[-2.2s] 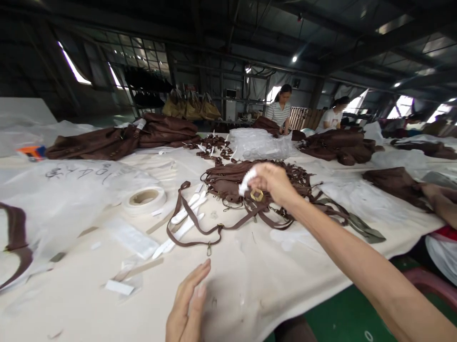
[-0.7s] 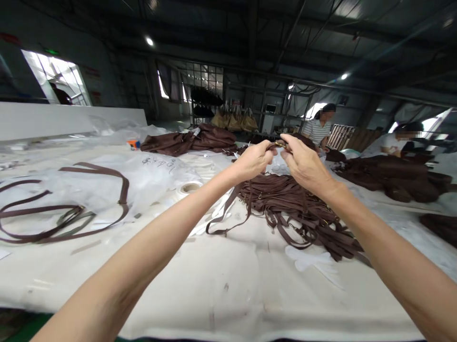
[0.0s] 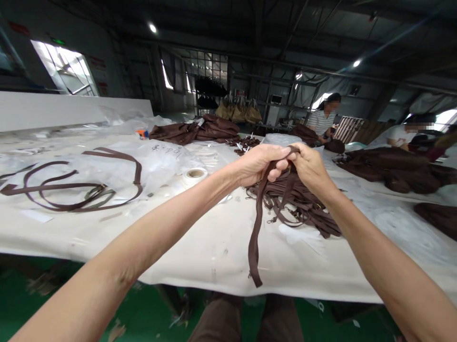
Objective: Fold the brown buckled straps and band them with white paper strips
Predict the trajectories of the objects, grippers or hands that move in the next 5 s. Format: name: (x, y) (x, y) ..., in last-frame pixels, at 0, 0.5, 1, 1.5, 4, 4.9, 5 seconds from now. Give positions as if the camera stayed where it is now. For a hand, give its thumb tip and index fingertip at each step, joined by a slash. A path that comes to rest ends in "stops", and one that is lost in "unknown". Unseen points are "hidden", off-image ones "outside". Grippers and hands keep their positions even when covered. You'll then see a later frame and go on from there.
brown buckled strap: (270, 171) (269, 196) (264, 193) (265, 195) (267, 191) (249, 143) (246, 149)
left hand: (295, 155)/(292, 165) (239, 244)/(244, 245) (233, 265)/(237, 262) (215, 270)/(234, 259) (213, 226)/(210, 229) (239, 227)/(247, 222) (239, 226)/(238, 230)
right hand: (285, 154)/(283, 157) (295, 152)/(293, 151) (294, 150)/(288, 148) (301, 155)/(295, 155) (326, 166)/(326, 160) (274, 125)/(276, 131) (271, 128)/(274, 133)

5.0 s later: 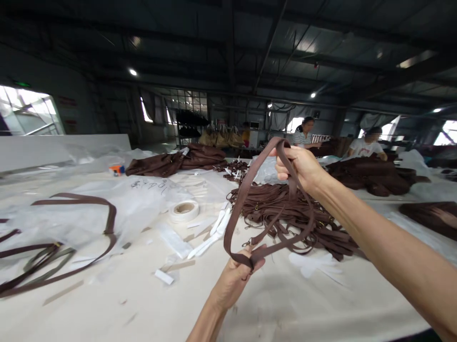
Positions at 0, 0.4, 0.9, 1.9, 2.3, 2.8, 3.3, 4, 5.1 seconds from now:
brown buckled strap: (251, 173) (265, 190) (270, 203) (262, 287) (248, 289) (245, 293) (244, 293) (250, 287) (261, 292)
left hand: (253, 265)/(251, 270) (246, 270)/(247, 271) (271, 301)/(273, 293) (211, 288)/(214, 289) (211, 289)/(212, 292) (213, 285)/(208, 288) (216, 281)/(215, 285) (218, 291)/(224, 280) (220, 277)/(225, 278)
right hand: (273, 149)/(277, 154) (275, 156)/(289, 160) (278, 155)/(281, 160) (309, 308)/(300, 278) (280, 303)/(273, 272) (278, 301)/(271, 281) (279, 298)/(273, 283) (280, 288)/(275, 283) (268, 297)/(267, 311)

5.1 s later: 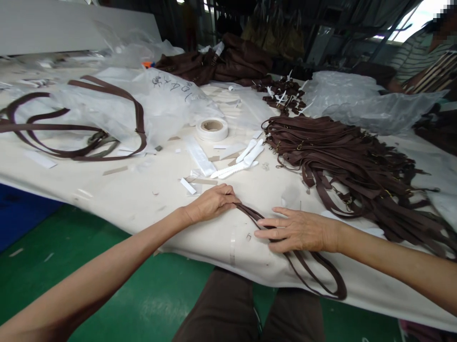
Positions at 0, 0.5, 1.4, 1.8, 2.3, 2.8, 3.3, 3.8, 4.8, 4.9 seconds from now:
brown buckled strap: (275, 233) (245, 216) (256, 208) (262, 210) (262, 209) (261, 198) (307, 236) (297, 226) (294, 227) (293, 227)
white paper strip: hidden hidden hidden hidden (333, 220) (358, 211) (298, 237) (290, 236) (285, 234) (284, 234)
left hand: (236, 204)/(241, 205) (240, 205)/(243, 207) (246, 212)/(250, 201) (248, 214)/(249, 207) (248, 214)/(249, 207) (247, 207)/(248, 204) (298, 242)/(293, 238) (286, 231)/(282, 230) (277, 230)/(279, 227) (276, 230)/(279, 227)
right hand: (282, 241)/(277, 250) (267, 221)/(264, 223) (261, 215)/(261, 206) (308, 228)/(299, 224) (345, 225)/(346, 230) (361, 225)/(358, 227) (297, 232)/(295, 244) (290, 240)/(285, 248) (290, 228)/(287, 239) (289, 227)/(286, 238)

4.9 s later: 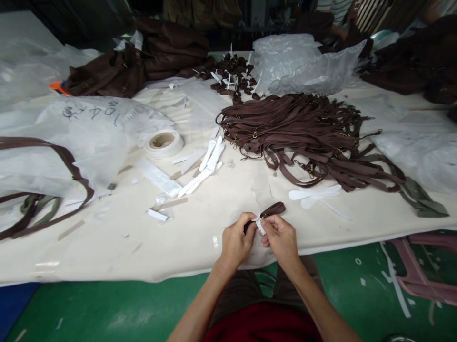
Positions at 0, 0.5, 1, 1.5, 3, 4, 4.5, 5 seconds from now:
brown buckled strap: (266, 216) (265, 216) (266, 215) (265, 216) (264, 227) (257, 219) hidden hidden
white paper strip: (260, 225) (256, 223) (256, 222) (259, 220) (261, 224) (253, 209) hidden hidden
left hand: (253, 224)/(255, 220) (250, 225)/(254, 220) (252, 226)/(253, 221) (256, 225)/(253, 216) (256, 230)/(255, 224) (241, 224)/(245, 211) (237, 219)/(242, 214) (251, 220)/(253, 220)
right hand: (261, 219)/(262, 227) (262, 220)/(259, 226) (261, 219)/(258, 225) (261, 217)/(262, 222) (256, 206)/(258, 212) (244, 188)/(249, 193) outside (343, 191)/(339, 193)

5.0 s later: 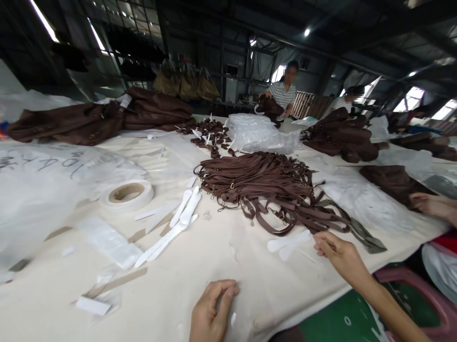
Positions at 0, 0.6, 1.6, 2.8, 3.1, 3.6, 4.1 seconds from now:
brown buckled strap: hidden (284, 199) (242, 191) (170, 133) (192, 185) (237, 133) (251, 145)
left hand: (234, 289)/(236, 289) (243, 227)/(247, 229) (292, 166)/(284, 203) (88, 67)/(102, 104) (116, 200)/(112, 218) (191, 246)/(204, 240) (197, 265)/(205, 266)
right hand: (316, 238)/(314, 241) (285, 189)/(285, 190) (273, 164)/(270, 154) (205, 187)/(209, 190) (233, 205)/(236, 187) (257, 60)/(266, 67) (279, 37)/(280, 49)

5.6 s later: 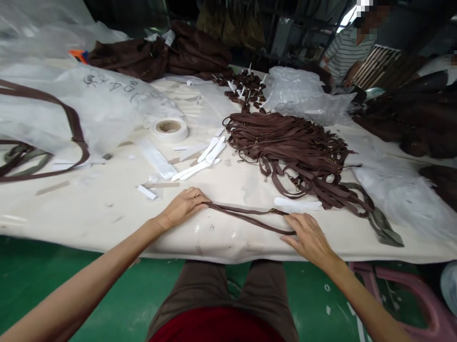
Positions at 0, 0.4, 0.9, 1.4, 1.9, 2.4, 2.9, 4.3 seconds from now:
brown buckled strap: (250, 216) (243, 213) (253, 221) (250, 220) (215, 217) (221, 216) (223, 216) (229, 206)
left hand: (206, 205)/(211, 204) (208, 209)/(212, 204) (209, 208)/(212, 207) (209, 208)/(213, 208) (209, 208)/(212, 209) (218, 231)/(217, 207) (210, 222)/(219, 210) (219, 213)/(216, 214)
right hand: (283, 234)/(283, 220) (272, 224)/(269, 215) (276, 214)/(267, 212) (254, 223)/(257, 227) (232, 217)/(235, 219) (231, 215)/(231, 215) (230, 217)/(229, 210) (309, 203)/(307, 209)

